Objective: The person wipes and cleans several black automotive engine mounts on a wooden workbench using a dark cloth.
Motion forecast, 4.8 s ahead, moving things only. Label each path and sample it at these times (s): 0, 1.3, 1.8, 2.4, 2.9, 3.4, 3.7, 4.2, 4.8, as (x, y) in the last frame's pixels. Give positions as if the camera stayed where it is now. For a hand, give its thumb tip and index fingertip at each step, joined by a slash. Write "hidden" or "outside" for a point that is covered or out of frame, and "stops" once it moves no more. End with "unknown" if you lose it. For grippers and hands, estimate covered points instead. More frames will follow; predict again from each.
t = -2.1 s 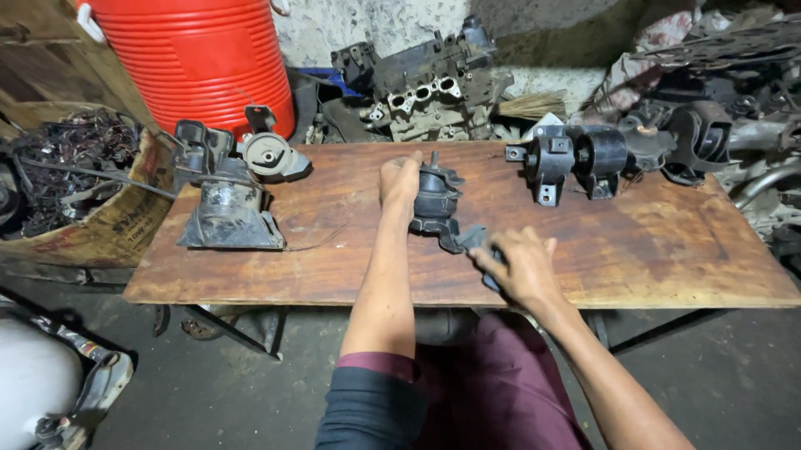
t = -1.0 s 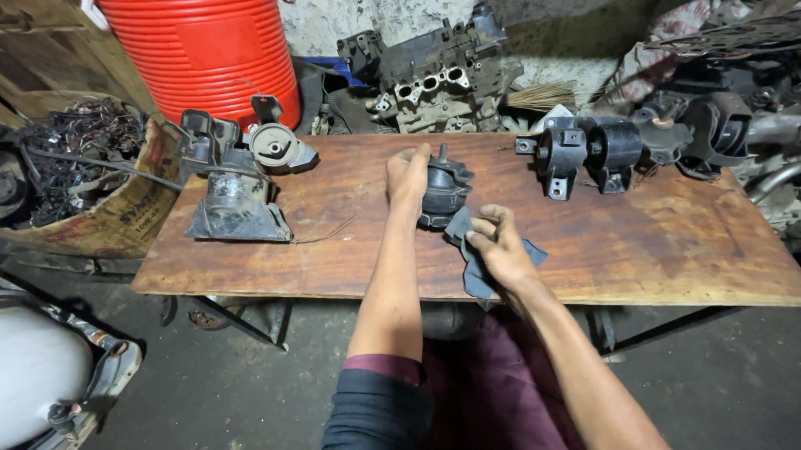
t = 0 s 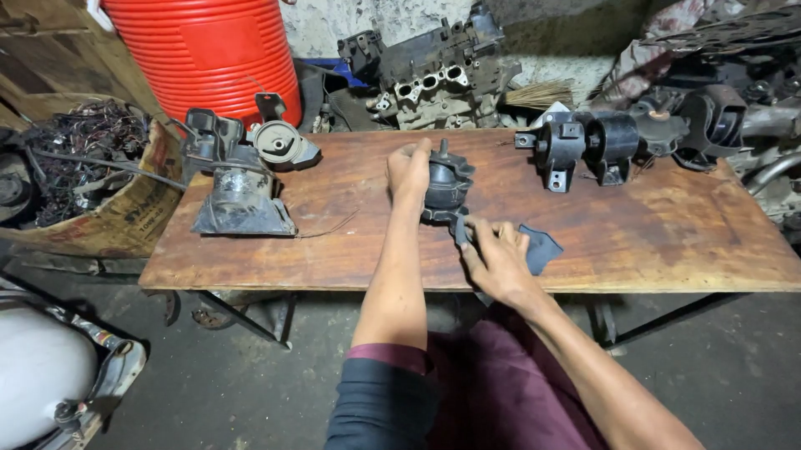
black engine mount with top stud: (444, 188) (445, 187) (444, 187) (445, 189) (445, 187) (446, 190) (447, 190) (440, 197) (430, 199)
dark grey cloth: (519, 250) (515, 260) (517, 264) (510, 265) (525, 265) (516, 266) (535, 267) (520, 244) (512, 251)
left hand: (431, 142)/(430, 150) (436, 143)/(437, 153) (433, 143)/(430, 151) (433, 143)/(433, 152) (432, 142)/(434, 153) (435, 144)/(435, 154) (435, 143)/(435, 153) (429, 147)/(434, 157) (387, 142)/(404, 159)
right hand: (465, 248)/(465, 229) (460, 216)/(462, 213) (454, 227)/(466, 225) (465, 223)/(463, 211) (471, 243)/(465, 230) (470, 218)/(468, 205) (478, 239)/(467, 231) (545, 218)/(540, 204) (532, 222)/(525, 208)

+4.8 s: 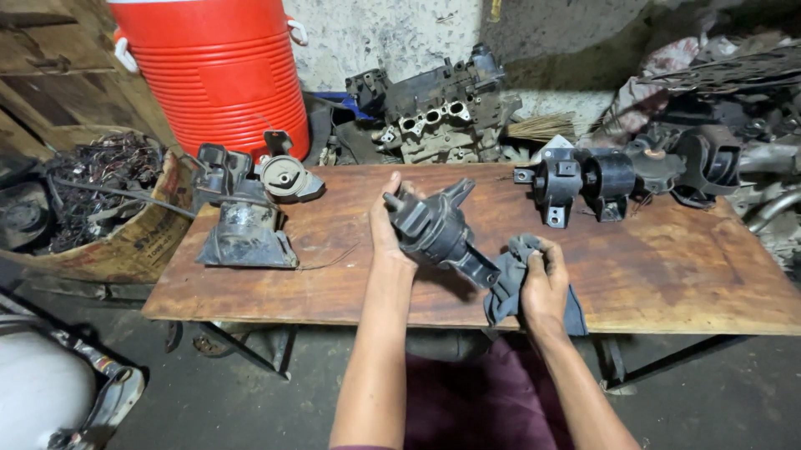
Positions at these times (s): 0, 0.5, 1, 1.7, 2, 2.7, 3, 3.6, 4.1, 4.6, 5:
black engine mount with top stud: (437, 231) (430, 231) (425, 231) (424, 234) (420, 236) (439, 244) (440, 247) (443, 251) stops
dark grey cloth: (518, 283) (511, 274) (522, 292) (489, 285) (486, 289) (494, 285) (495, 284) (496, 279) stops
left hand: (396, 176)/(412, 193) (398, 176)/(410, 198) (387, 185)/(401, 201) (396, 182)/(408, 199) (391, 185)/(402, 200) (430, 187)/(436, 207) (431, 192)/(436, 210) (440, 193)/(445, 211) (441, 195)/(445, 211) stops
right hand: (538, 254)/(530, 239) (534, 245)/(527, 229) (464, 233)/(466, 224) (448, 240)/(448, 233) (452, 247)/(449, 238) (466, 227)/(475, 218) (465, 236)/(471, 223) (467, 225)/(467, 214) (471, 236)/(472, 227) (474, 241)/(475, 230) (468, 232)/(470, 221)

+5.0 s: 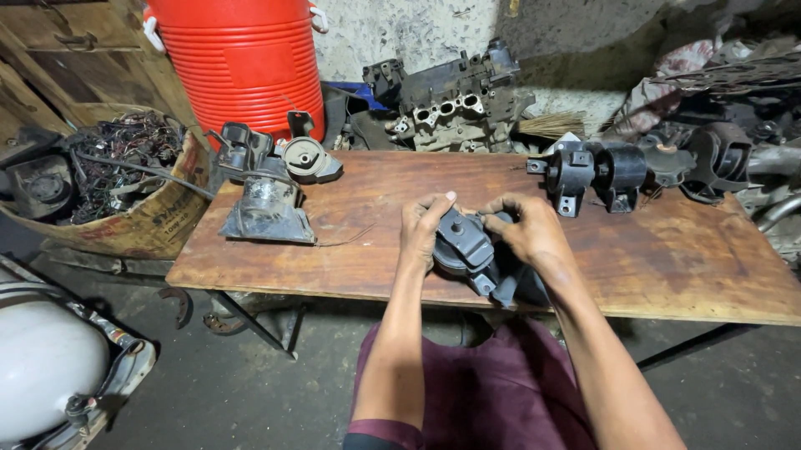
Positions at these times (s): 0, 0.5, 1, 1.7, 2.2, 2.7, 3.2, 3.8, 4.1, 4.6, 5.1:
dark grey cloth: (514, 274) (512, 275) (511, 285) (517, 263) (554, 250) (520, 245) (525, 243) (531, 256) (537, 262) (526, 244) (527, 250)
right hand: (483, 226)/(485, 215) (486, 235)/(485, 224) (498, 263)/(501, 252) (489, 224)/(490, 218) (499, 216)/(504, 213) (486, 220)/(485, 204) (485, 217)/(490, 203) (495, 212)/(494, 199) (496, 214)/(482, 207) (506, 228)/(506, 224) (502, 216)/(496, 212)

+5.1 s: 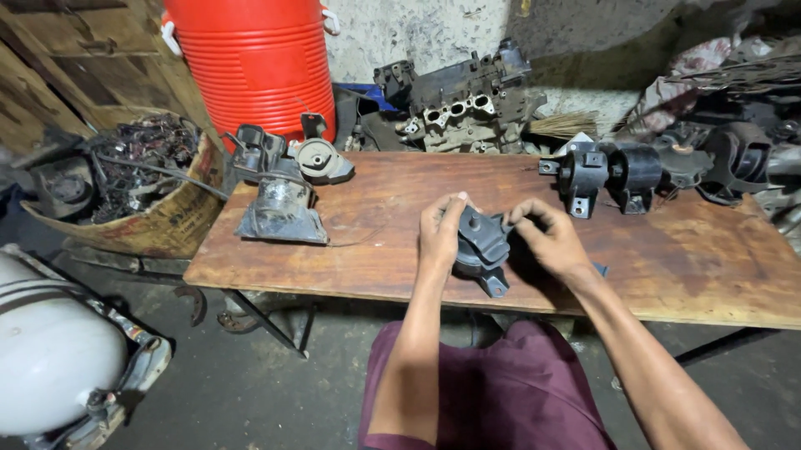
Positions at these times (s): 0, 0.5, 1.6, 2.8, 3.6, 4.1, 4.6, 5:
black engine mount with top stud: (479, 244) (479, 243) (478, 239) (483, 228) (484, 228) (486, 228) (478, 227) (476, 223)
dark grey cloth: (536, 256) (540, 264) (558, 264) (554, 255) (554, 260) (545, 263) (544, 251) (575, 240)
left hand: (469, 197)/(479, 209) (470, 195)/(480, 207) (470, 194)/(476, 205) (475, 179)/(478, 187) (475, 181)/(480, 191) (477, 177)/(480, 186) (496, 182)/(474, 195) (484, 177)/(461, 193)
right hand: (510, 222)/(504, 218) (524, 225)/(512, 215) (493, 274)/(495, 265) (522, 257)/(533, 254) (502, 284)/(498, 274) (555, 275)/(535, 262) (572, 263)/(573, 254) (610, 242)/(610, 233)

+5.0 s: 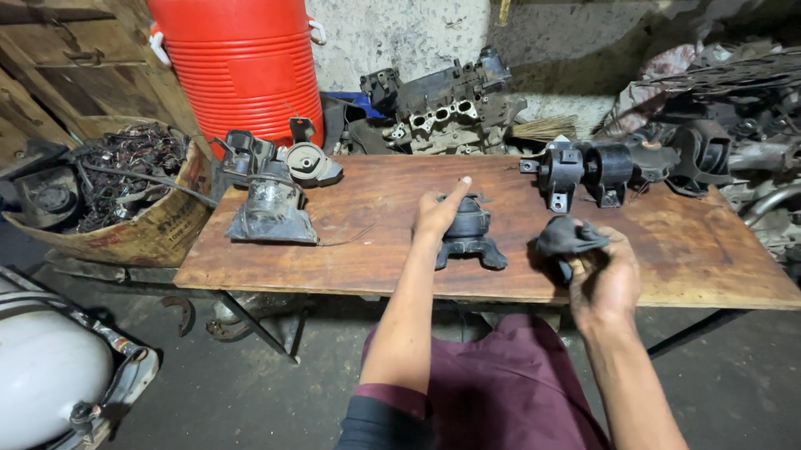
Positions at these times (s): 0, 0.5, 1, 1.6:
black engine mount with top stud: (467, 226) (469, 222) (470, 210) (489, 220)
dark grey cloth: (564, 241) (543, 255) (521, 233) (524, 239)
left hand: (474, 181)/(452, 198) (456, 193)/(426, 200) (462, 241)/(447, 218) (482, 188)/(476, 192)
right hand: (599, 243)/(598, 234) (491, 262)/(499, 241) (504, 224)/(524, 211) (519, 190)/(528, 193)

